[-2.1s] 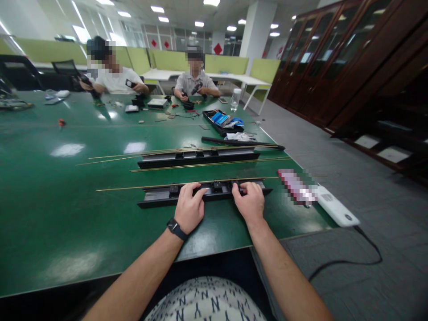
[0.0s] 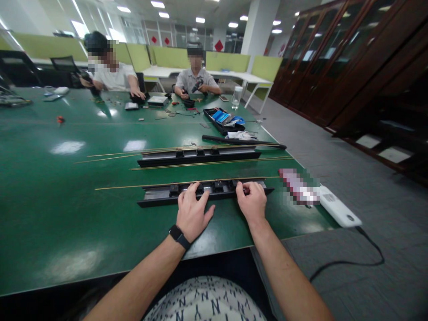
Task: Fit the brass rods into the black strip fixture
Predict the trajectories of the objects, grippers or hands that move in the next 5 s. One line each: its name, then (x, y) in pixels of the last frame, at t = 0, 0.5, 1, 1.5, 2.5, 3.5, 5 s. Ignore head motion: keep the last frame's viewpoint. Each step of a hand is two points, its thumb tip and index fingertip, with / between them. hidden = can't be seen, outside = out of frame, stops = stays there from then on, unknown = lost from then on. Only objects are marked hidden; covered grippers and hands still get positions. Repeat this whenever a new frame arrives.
long thin brass rod: (192, 182) (192, 182) (192, 182) (192, 182) (193, 172) (198, 171) (193, 171)
left hand: (211, 204)/(209, 192) (210, 202)/(206, 189) (214, 202)/(206, 184) (215, 200)/(207, 184) (209, 185)/(204, 178) stops
right hand: (240, 183)/(241, 191) (240, 183)/(242, 191) (240, 183)/(241, 191) (241, 182)/(242, 191) (242, 160)/(240, 166) (246, 166)/(243, 167) (241, 166)/(239, 168)

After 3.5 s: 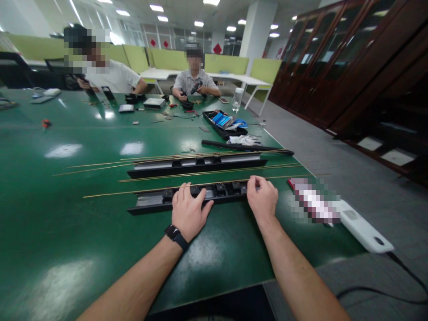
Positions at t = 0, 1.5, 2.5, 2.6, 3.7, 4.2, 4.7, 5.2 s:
long thin brass rod: (197, 185) (191, 185) (187, 186) (184, 187) (177, 187) (176, 188) (174, 188) (172, 188)
right hand: (253, 178)/(250, 179) (248, 179)/(245, 179) stops

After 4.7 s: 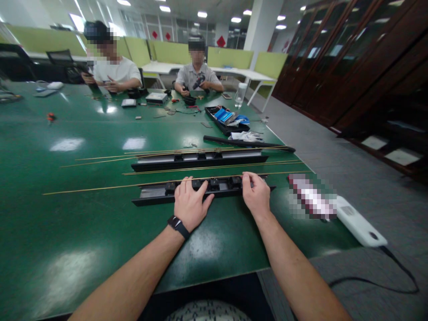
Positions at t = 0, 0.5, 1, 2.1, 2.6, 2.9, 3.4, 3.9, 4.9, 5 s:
long thin brass rod: (177, 181) (175, 181) (173, 181) (169, 182) (167, 181) (174, 181) (170, 183) (160, 183) (149, 183) (149, 183)

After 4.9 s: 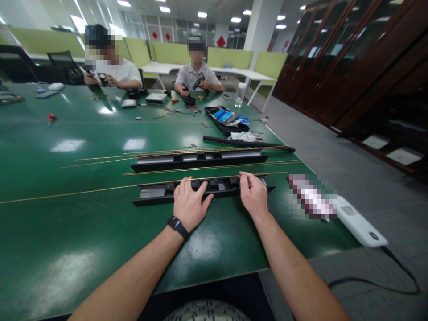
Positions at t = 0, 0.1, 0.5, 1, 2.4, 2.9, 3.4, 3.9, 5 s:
left hand: (210, 194)/(206, 182) (210, 194)/(206, 182) (206, 197)/(207, 183) (204, 193)/(201, 180) (206, 193)/(198, 175) (206, 193)/(199, 174) (206, 193)/(199, 174) (202, 191)/(199, 174) (210, 190)/(209, 178)

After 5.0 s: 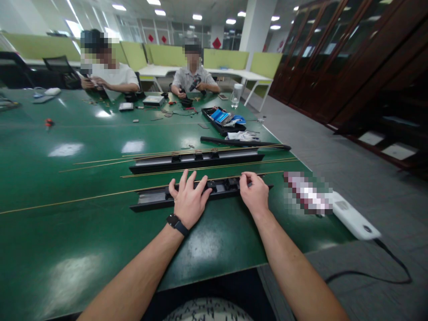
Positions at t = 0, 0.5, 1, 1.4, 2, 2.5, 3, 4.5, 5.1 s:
long thin brass rod: (144, 189) (144, 189) (145, 188) (145, 189) (152, 185) (151, 185) (150, 186) (144, 186) (143, 186)

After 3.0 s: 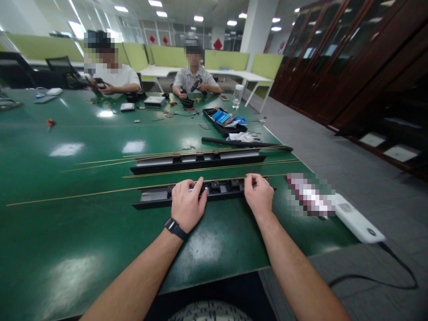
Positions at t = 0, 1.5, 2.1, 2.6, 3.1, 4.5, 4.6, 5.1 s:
long thin brass rod: (151, 186) (145, 186) (144, 187) (144, 187) (142, 187) (137, 187) stops

